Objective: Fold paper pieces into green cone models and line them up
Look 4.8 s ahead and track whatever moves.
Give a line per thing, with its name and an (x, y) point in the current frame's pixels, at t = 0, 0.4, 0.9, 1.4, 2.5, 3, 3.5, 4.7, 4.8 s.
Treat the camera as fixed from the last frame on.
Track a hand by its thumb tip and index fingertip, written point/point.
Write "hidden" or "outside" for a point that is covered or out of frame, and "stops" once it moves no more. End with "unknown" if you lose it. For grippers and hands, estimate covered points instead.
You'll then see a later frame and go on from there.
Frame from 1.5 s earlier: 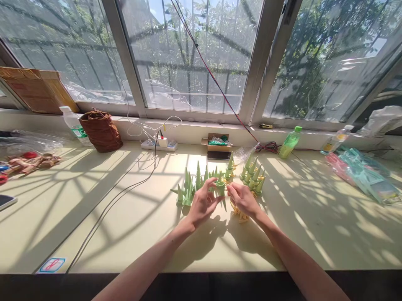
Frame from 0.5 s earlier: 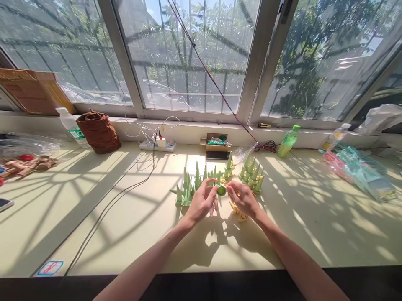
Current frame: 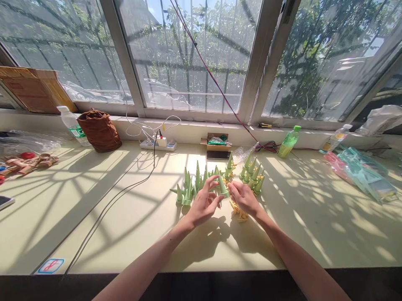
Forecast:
left hand: (223, 196)/(220, 178) (221, 194)/(218, 177) (218, 185)/(217, 184) (224, 195)/(218, 180) (220, 187)/(216, 181) (224, 197)/(218, 182) (218, 186)/(215, 181) (223, 195)/(217, 183) (218, 188)/(216, 181)
right hand: (228, 184)/(234, 196) (227, 184)/(231, 195) (227, 187)/(226, 193) (228, 184)/(232, 196) (228, 187)/(231, 196) (228, 185)/(233, 196) (231, 183)/(230, 190) (226, 185)/(230, 198) unknown

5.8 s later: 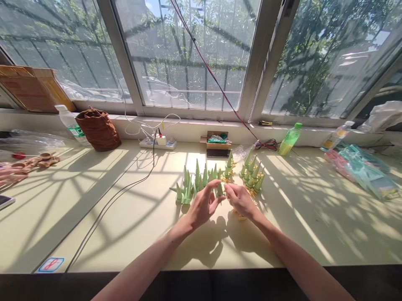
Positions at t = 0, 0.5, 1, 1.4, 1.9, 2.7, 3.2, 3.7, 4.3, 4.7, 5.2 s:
green paper cone: (219, 190) (221, 186) (221, 192) (221, 193) (225, 180) (221, 190) (224, 182) (222, 190) (221, 189) (220, 195) (218, 196)
left hand: (224, 198)/(220, 183) (216, 184)/(217, 182) (222, 188)/(218, 183) (224, 196)/(218, 181) (217, 185)/(216, 180) (225, 198)/(220, 183) (219, 186)/(216, 181) (223, 190)/(221, 183) (224, 195)/(222, 184) (219, 187)/(221, 181) (219, 186)/(221, 186)

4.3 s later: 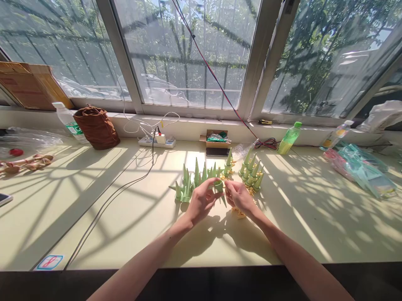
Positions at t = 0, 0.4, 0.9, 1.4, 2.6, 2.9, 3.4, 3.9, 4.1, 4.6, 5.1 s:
left hand: (222, 193)/(220, 182) (218, 186)/(219, 180) (218, 184)/(220, 184) (219, 184)/(220, 185) (218, 183)/(218, 188) (217, 181)/(217, 182) (220, 185)/(221, 184) (216, 182)/(219, 186) (217, 183)/(219, 187) (217, 183)/(219, 188) (217, 184)/(216, 190)
right hand: (224, 181)/(230, 193) (221, 185)/(226, 197) (220, 189)/(226, 198) (221, 186)/(226, 198) (220, 187)/(227, 198) (221, 185)/(226, 200) (223, 182)/(230, 199) (222, 193)/(221, 192) (221, 194)/(220, 196) (222, 196)/(220, 197) (222, 191)/(222, 189)

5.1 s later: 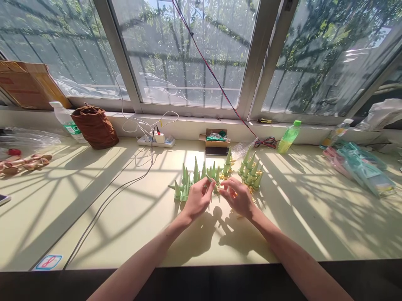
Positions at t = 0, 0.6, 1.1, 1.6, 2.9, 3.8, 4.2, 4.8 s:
small yellow paper strip: (220, 187) (222, 195) (222, 195) (222, 195) (222, 195) (221, 194) (218, 185) (217, 184)
left hand: (216, 184)/(216, 189) (218, 193)/(218, 191) (217, 194)/(218, 185) (218, 194)/(219, 186) (217, 196)/(221, 190) (219, 195)/(220, 191) (215, 185)/(214, 182) (214, 183)/(213, 181)
right hand: (221, 190)/(221, 188) (235, 176)/(233, 174) (233, 182)/(225, 179) (229, 180)/(225, 183) (225, 180)/(222, 181) (226, 179)/(226, 182) (226, 181)/(223, 179) (224, 182)/(221, 182)

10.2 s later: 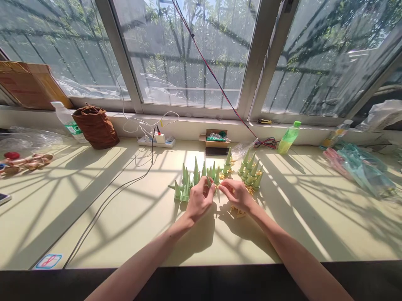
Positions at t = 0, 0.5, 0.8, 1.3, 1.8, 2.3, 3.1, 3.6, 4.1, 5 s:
left hand: (215, 186)/(214, 187) (216, 187)/(215, 188) (216, 187)/(215, 188) (216, 186)/(215, 187) (216, 188)/(215, 187) (215, 186)/(214, 186) (215, 186)/(214, 186) (215, 185)/(214, 185) (212, 179)/(214, 177) (216, 184)/(214, 180)
right hand: (220, 187)/(222, 192) (219, 188)/(222, 193) (219, 189)/(220, 190) (219, 189)/(220, 190) (220, 189)/(224, 196) (219, 190)/(219, 190) (218, 191)/(219, 191) (218, 192)/(220, 194) (217, 194)/(220, 196) (216, 195)/(219, 198)

